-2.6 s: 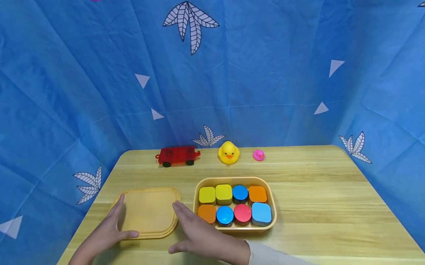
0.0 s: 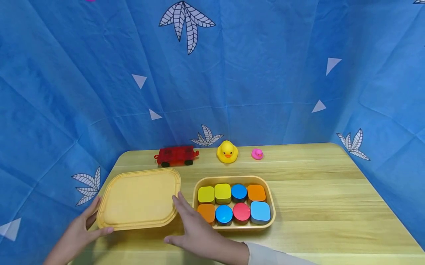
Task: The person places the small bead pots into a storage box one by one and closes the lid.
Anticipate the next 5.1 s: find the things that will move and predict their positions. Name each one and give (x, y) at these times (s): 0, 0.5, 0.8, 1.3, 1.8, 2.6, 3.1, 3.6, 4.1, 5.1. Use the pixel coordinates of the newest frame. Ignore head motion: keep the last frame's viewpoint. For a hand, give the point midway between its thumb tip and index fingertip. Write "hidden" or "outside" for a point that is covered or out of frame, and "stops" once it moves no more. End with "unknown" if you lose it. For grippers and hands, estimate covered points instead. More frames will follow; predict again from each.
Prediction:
yellow storage box lid: (139, 199) (159, 192) (174, 188) (201, 184) (217, 182) (225, 195) (228, 200) (231, 202) stops
left hand: (109, 208) (126, 202) (141, 199) (165, 189) (175, 179) (187, 187) (194, 194) (197, 197) (199, 198) (199, 193)
right hand: (169, 214) (194, 205) (212, 200) (240, 189) (259, 180) (261, 174) (263, 178) (263, 181) stops

